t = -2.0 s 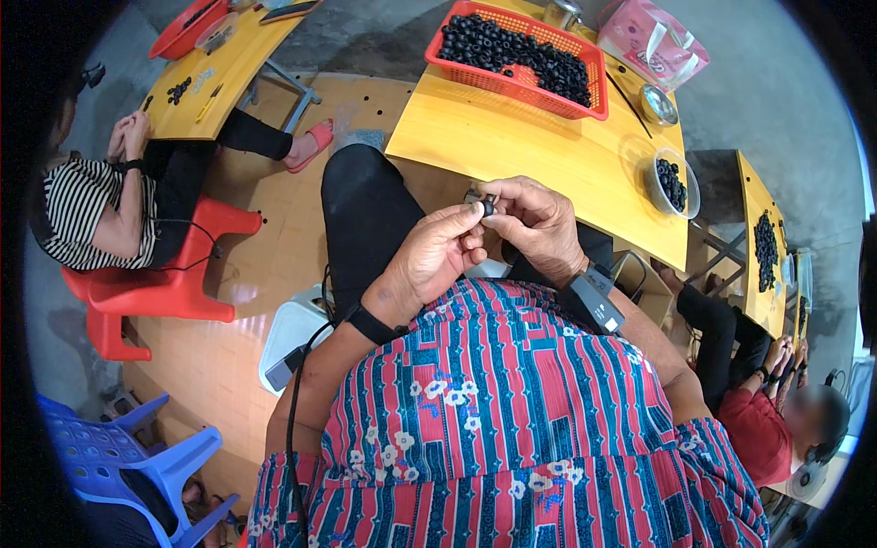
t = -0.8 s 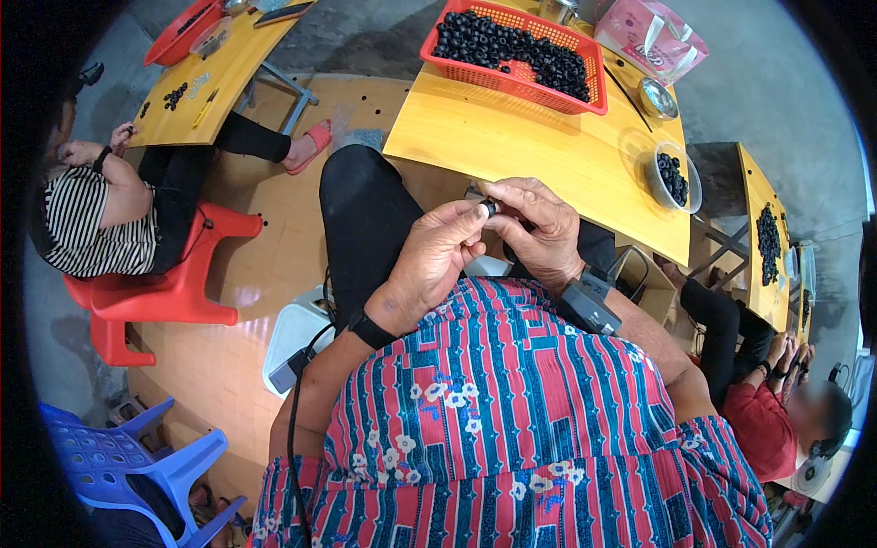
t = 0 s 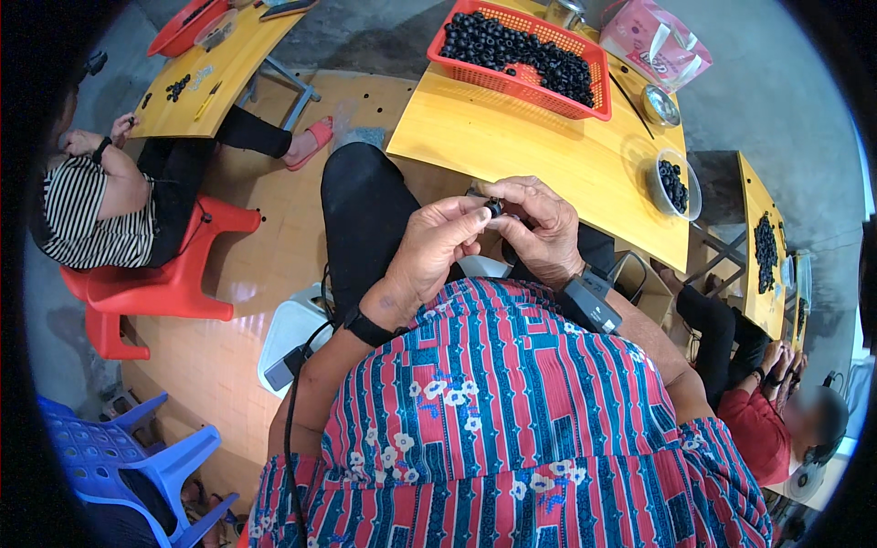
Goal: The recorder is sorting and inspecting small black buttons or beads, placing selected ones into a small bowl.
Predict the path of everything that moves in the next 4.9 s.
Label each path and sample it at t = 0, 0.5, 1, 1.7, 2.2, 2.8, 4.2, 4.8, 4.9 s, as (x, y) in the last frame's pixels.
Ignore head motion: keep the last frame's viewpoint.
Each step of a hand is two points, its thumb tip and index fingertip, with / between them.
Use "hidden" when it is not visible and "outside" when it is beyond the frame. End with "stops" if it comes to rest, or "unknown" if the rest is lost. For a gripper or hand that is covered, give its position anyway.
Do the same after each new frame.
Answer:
black plastic bead assembly: (493, 207) (493, 210) (493, 211) (489, 213) (490, 211) (491, 209) (489, 217) (570, 186) (610, 183)
left hand: (479, 211)/(491, 209) (487, 216)/(491, 207) (487, 221)/(488, 213) (484, 222)/(482, 215) (486, 221)/(485, 212) (484, 220)/(486, 203) (503, 232)/(499, 191) (478, 232)/(478, 189) (469, 231)/(471, 192)
right hand: (491, 222)/(489, 190) (492, 224)/(489, 192) (504, 205)/(491, 195) (501, 211)/(489, 200) (507, 202)/(491, 195) (505, 196)/(490, 219) (495, 225)/(484, 227) (566, 197)/(564, 190) (601, 191)/(603, 184)

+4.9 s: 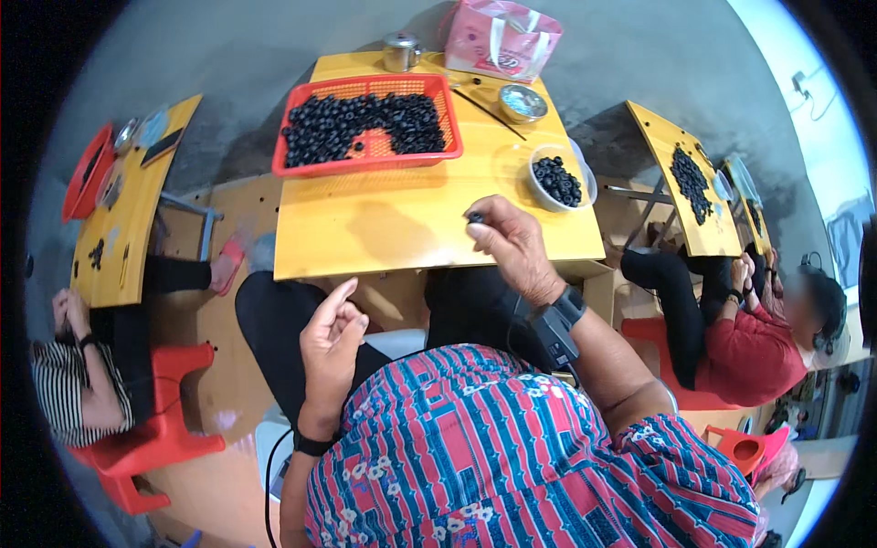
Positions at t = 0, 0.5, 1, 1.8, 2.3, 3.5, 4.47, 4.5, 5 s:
bunch of small metal springs: hidden hidden hidden hidden hidden (533, 103) (540, 101) (540, 101) (533, 79)
left hand: (364, 319)/(354, 283) (356, 307)/(355, 281) (320, 298)/(318, 277) (286, 321)/(282, 302) (279, 327)/(275, 311) (281, 333)/(276, 318) (284, 332)/(281, 315) stops
right hand: (469, 231)/(470, 222) (567, 187)/(578, 187) (547, 125)/(544, 110) (532, 123)/(524, 114) (532, 126)/(524, 115) (535, 129)/(526, 121) (546, 122)/(537, 110) (547, 121)/(538, 110) (538, 113)/(529, 99)

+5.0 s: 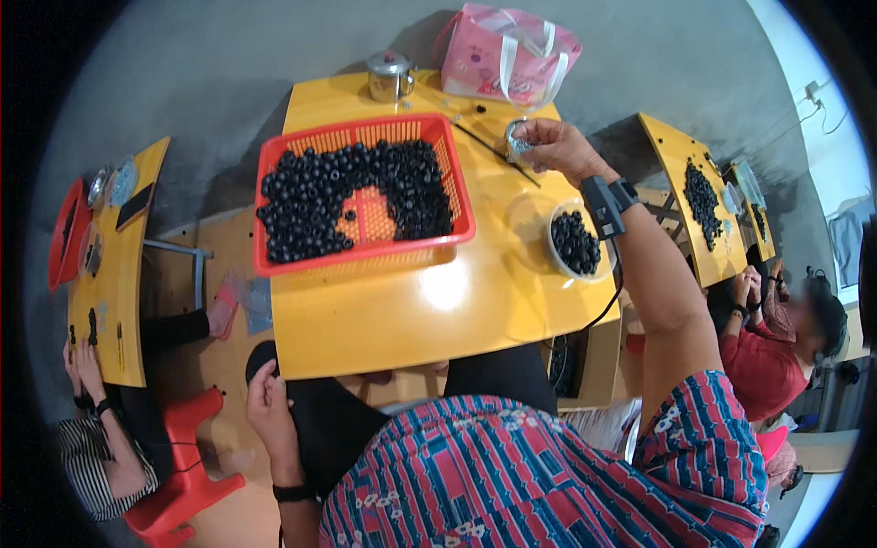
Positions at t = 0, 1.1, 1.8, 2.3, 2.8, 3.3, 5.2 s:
bunch of small metal springs: (519, 144) (491, 244) stops
left hand: (278, 380)/(273, 364) (279, 368)/(275, 351) (296, 374)/(291, 357) (421, 380)/(432, 350) (433, 374)/(443, 337) (397, 329)/(379, 286) (412, 334)/(413, 307)
right hand: (522, 155)/(514, 137) (511, 252)/(495, 226) (490, 323)/(483, 275) (484, 304)/(484, 255) (472, 339)/(456, 291) (484, 317)/(487, 268) (373, 207)/(366, 199)

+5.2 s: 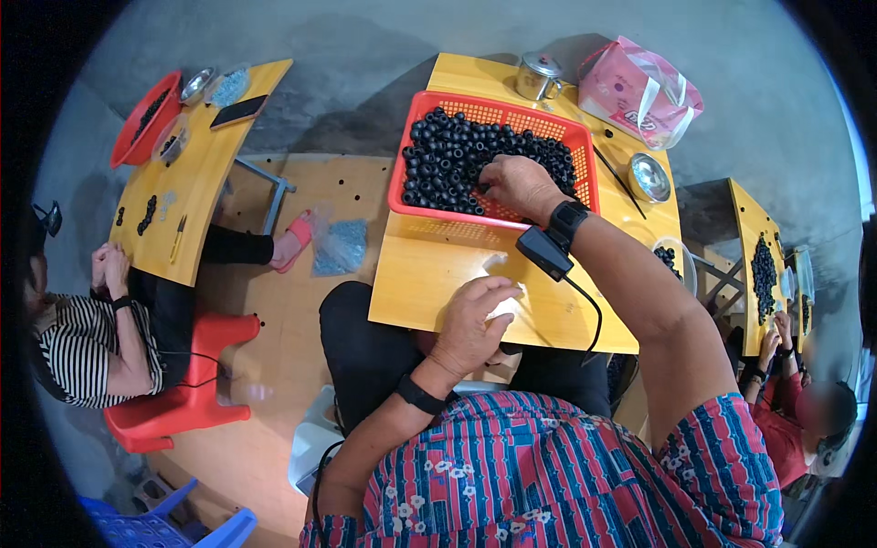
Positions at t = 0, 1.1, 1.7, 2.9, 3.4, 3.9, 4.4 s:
single small metal spring: hidden hidden (576, 318) (552, 310) (508, 340) (503, 338) (500, 343)
left hand: (506, 318)/(516, 292) (494, 342)/(499, 331) (493, 339)/(498, 329) (494, 342)/(501, 329) (496, 345)/(501, 332) (494, 342)/(500, 329) (494, 345)/(497, 320)
right hand: (494, 191)/(488, 182) (515, 349)/(517, 344) (585, 317)/(581, 304) (558, 313)/(559, 308) (515, 346)/(513, 337) (508, 338)/(505, 329) (502, 355)/(497, 340)

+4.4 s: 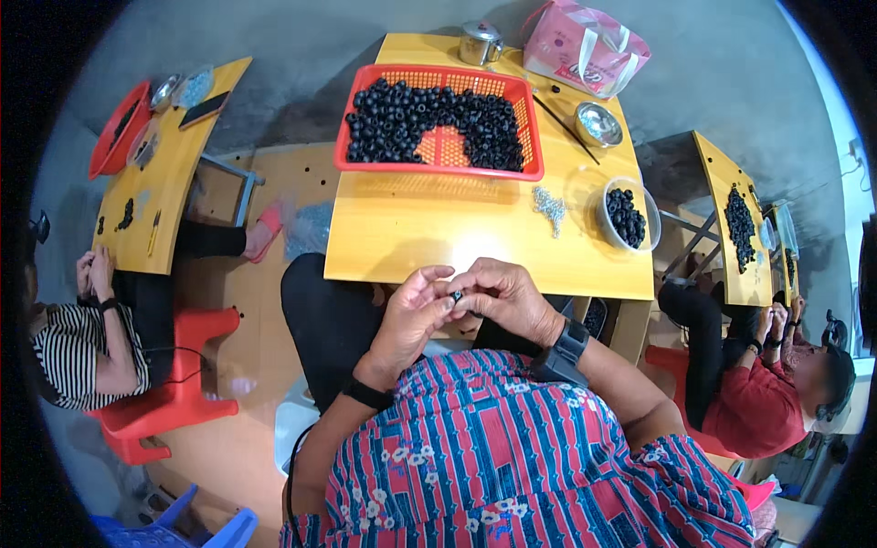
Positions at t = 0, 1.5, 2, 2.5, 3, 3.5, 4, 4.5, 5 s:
round hollow black bead: (456, 296) (452, 294) (451, 292) (448, 296) (444, 303) stops
small black plastic insert: hidden hidden hidden (464, 153) (463, 262) (444, 295) (452, 284) (454, 290) (454, 292)
left hand: (450, 297)/(451, 272) (448, 299)/(451, 272) (446, 298)/(448, 270) (442, 301)/(444, 271) (436, 307)/(435, 290) (429, 306)/(431, 286) (433, 307)/(431, 286) stops
right hand: (459, 306)/(452, 291) (476, 149)/(471, 149) (476, 149)/(472, 142) (475, 160)/(469, 152) (475, 264)/(462, 252) (452, 295)/(429, 286) (457, 289)/(446, 279) stops

